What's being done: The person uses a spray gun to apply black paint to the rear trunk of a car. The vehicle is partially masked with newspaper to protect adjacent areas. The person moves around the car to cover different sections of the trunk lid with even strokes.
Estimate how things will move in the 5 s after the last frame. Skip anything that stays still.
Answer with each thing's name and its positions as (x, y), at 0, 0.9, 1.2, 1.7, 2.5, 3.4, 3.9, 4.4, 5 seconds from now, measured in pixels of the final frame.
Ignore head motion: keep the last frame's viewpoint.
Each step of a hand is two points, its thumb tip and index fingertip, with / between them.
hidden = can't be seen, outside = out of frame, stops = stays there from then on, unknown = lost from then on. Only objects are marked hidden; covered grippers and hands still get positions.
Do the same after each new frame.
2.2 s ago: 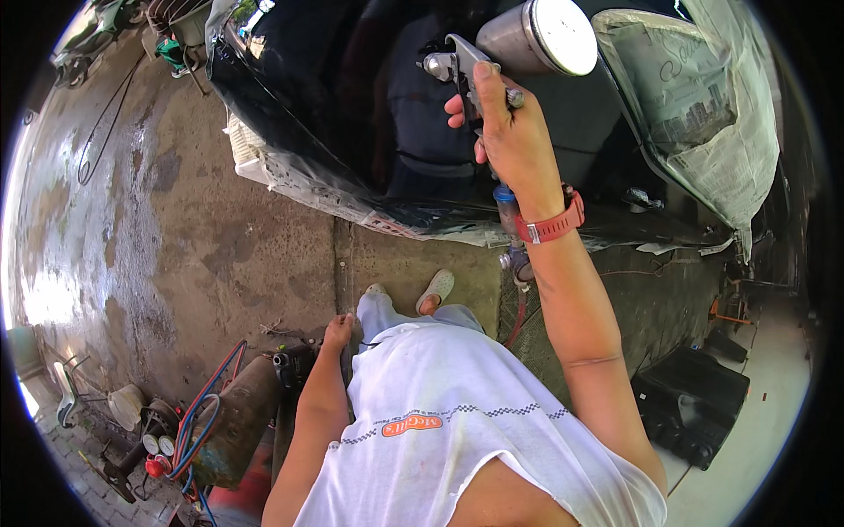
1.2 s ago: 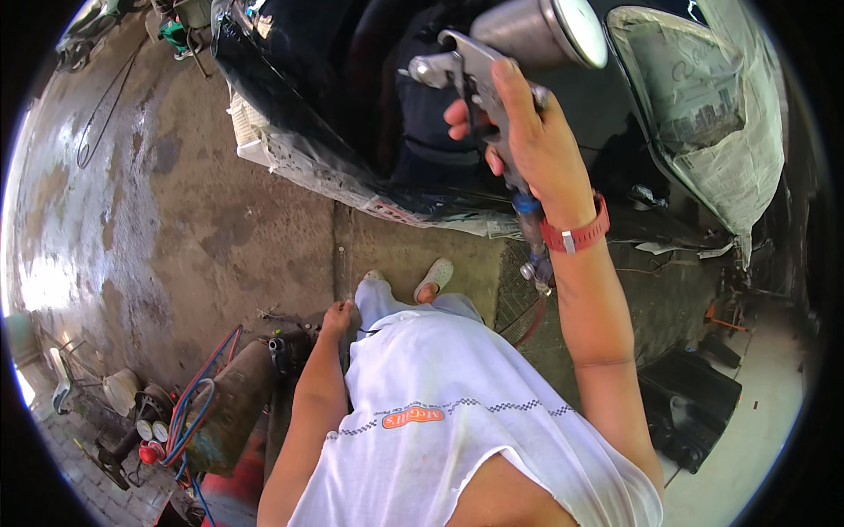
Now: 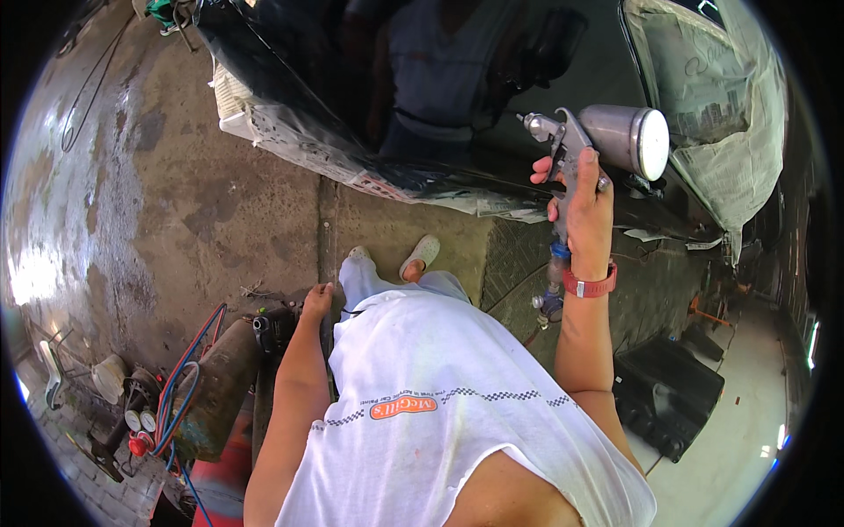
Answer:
silver spray gun with paint cup: (583, 140) (604, 146) (597, 119) (592, 114) (601, 134) (557, 168) (525, 201) (508, 240) (538, 254)
left hand: (330, 284)/(325, 286) (331, 283)/(327, 286) (332, 279)/(327, 283) (334, 284)/(327, 287) (333, 281)/(330, 284) (332, 280)/(329, 284) (368, 272)/(364, 267) (498, 307)/(491, 298) (524, 307)/(519, 307)
right hand: (590, 146)/(551, 153) (611, 145)/(571, 146) (609, 117)/(565, 117) (603, 112)/(561, 115) (609, 137)/(571, 138) (564, 171)/(527, 171) (526, 214)/(496, 214) (510, 253)/(484, 260) (543, 264)/(519, 275)

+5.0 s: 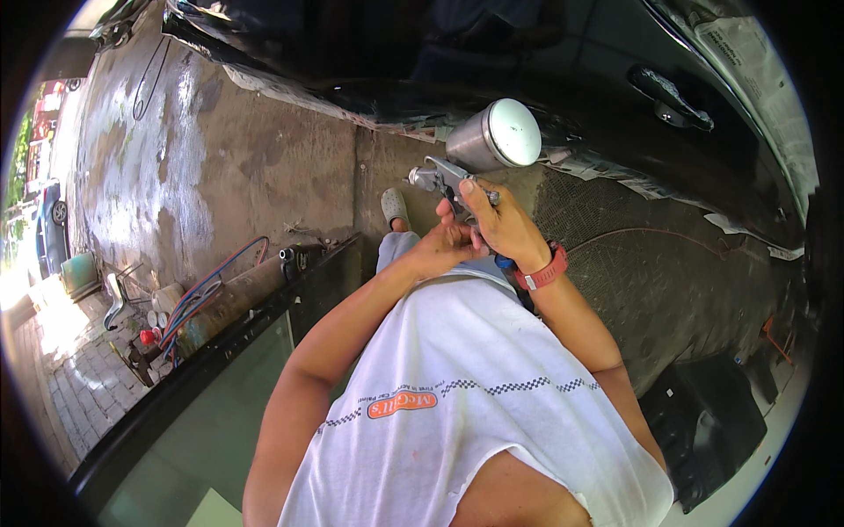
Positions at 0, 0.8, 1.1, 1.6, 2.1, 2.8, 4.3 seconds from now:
silver spray gun with paint cup: (467, 169) (461, 72) (419, 63) (347, 12) (302, 6) outside (251, 31)
left hand: (485, 252)/(479, 250) (371, 298)/(368, 298) (363, 263)/(362, 263) (336, 222)/(336, 223) (337, 216)/(337, 218) stops
right hand: (464, 180)/(446, 197) (444, 91)/(437, 82) (402, 78)/(401, 85) (330, 22)/(343, 51) (284, 18)/(304, 47) (276, 12)/(302, 41) (228, 61)/(261, 42)

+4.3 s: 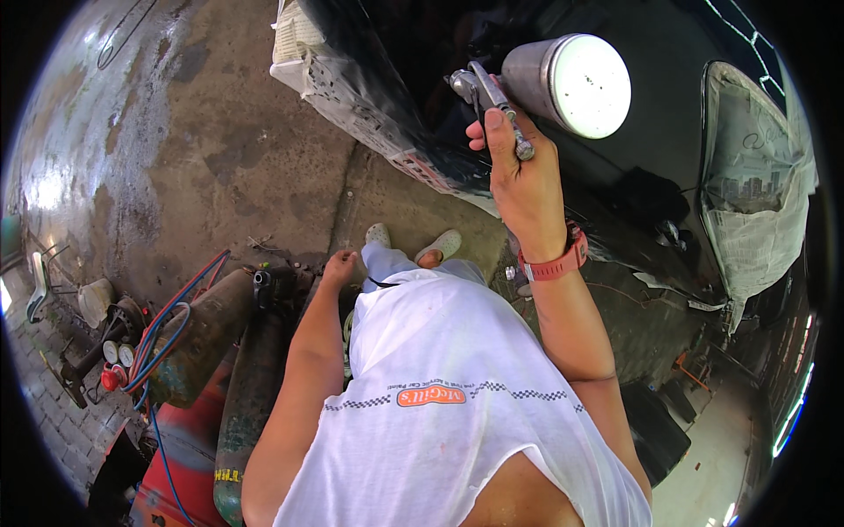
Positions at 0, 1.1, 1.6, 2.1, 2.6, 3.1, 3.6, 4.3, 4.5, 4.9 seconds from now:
silver spray gun with paint cup: (512, 95) (636, 158) (660, 169) (659, 179) (657, 140) (641, 102) (579, 153) (464, 243) (482, 246) (527, 276)
left hand: (355, 254)/(350, 253) (351, 252)/(346, 251) (351, 258)/(346, 257) (350, 254)/(345, 255) (350, 258)/(344, 257) (350, 254)/(345, 254) (351, 254)/(346, 254) (392, 188)/(407, 197) (410, 184)/(425, 193) (452, 217)/(463, 219)
right hand: (484, 116)/(485, 99) (643, 167)/(599, 165) (669, 176)/(626, 167) (668, 185)/(627, 177) (666, 144)/(620, 133) (643, 104)/(599, 106) (572, 174)/(538, 160) (454, 269)/(447, 243) (472, 273)/(462, 249) (521, 298)/(511, 275)

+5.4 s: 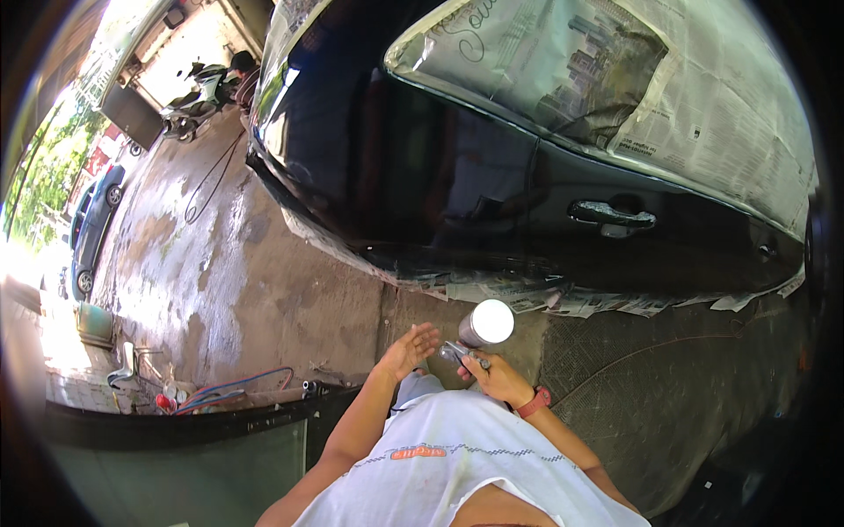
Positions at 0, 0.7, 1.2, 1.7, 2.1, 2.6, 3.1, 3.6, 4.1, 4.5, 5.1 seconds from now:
silver spray gun with paint cup: (472, 344) (491, 303) (446, 332) (468, 299) (468, 293) (464, 294) (492, 263) (493, 251) (495, 261) (484, 289) (490, 286)
left hand: (414, 326)/(431, 326) (389, 428)/(386, 431) (395, 405)/(391, 405) (394, 421)/(390, 421) (394, 410)/(391, 410) (394, 415)/(391, 416) (393, 411)/(390, 413) (389, 412)/(388, 414) (398, 394)/(397, 393) (490, 358)/(496, 350) (487, 356)/(495, 352)
right hand: (466, 362)/(461, 355) (485, 325)/(477, 305) (446, 345)/(437, 344) (470, 310)/(458, 328) (467, 305)/(453, 313) (465, 304)/(452, 320) (494, 266)/(475, 286) (492, 259)/(474, 274) (491, 270)/(478, 283) (482, 298)/(470, 313) (482, 294)/(472, 306)

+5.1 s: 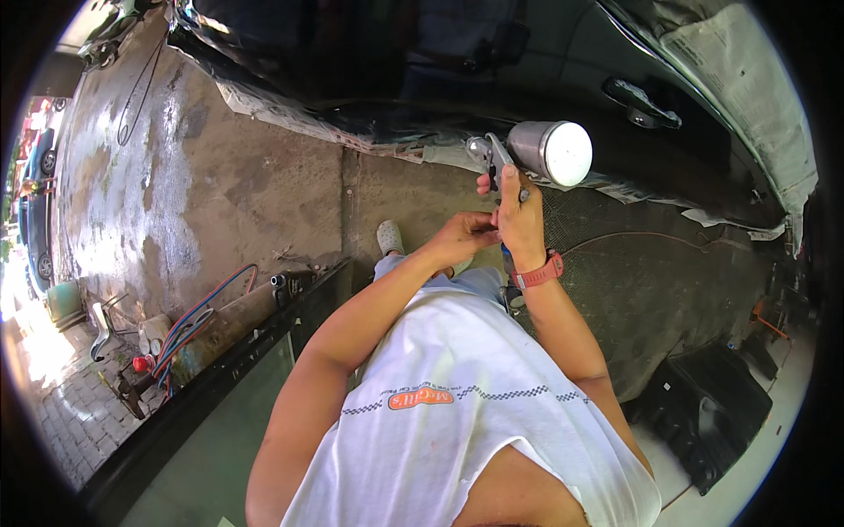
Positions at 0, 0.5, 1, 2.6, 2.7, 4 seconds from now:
silver spray gun with paint cup: (514, 155) (420, 120) (420, 99) (401, 92) (413, 86) (403, 46)
left hand: (500, 237)/(505, 232) (434, 211)/(446, 207) (433, 194)/(445, 188) (343, 243)/(341, 242) (342, 244)/(340, 243) (354, 238)/(351, 238)
right hand: (508, 166)/(487, 178) (412, 127)/(403, 144) (406, 107)/(403, 122) (390, 100)/(390, 116) (393, 95)/(391, 113) (394, 48)/(389, 73)

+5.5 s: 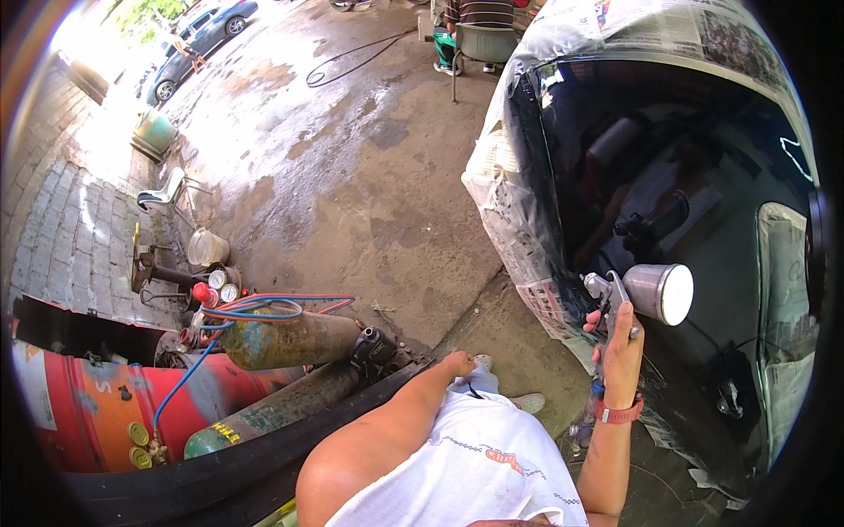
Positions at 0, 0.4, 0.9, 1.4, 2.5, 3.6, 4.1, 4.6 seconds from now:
silver spray gun with paint cup: (628, 295) (681, 312) (652, 293) (634, 280) (687, 293) (696, 260) (690, 243) (643, 249)
right hand: (631, 301)/(602, 308) (681, 314)/(652, 316) (657, 297)/(626, 301) (638, 285)/(608, 287) (684, 298)/(658, 302) (689, 259)/(670, 266) (686, 243)/(666, 249) (633, 254)/(620, 261)

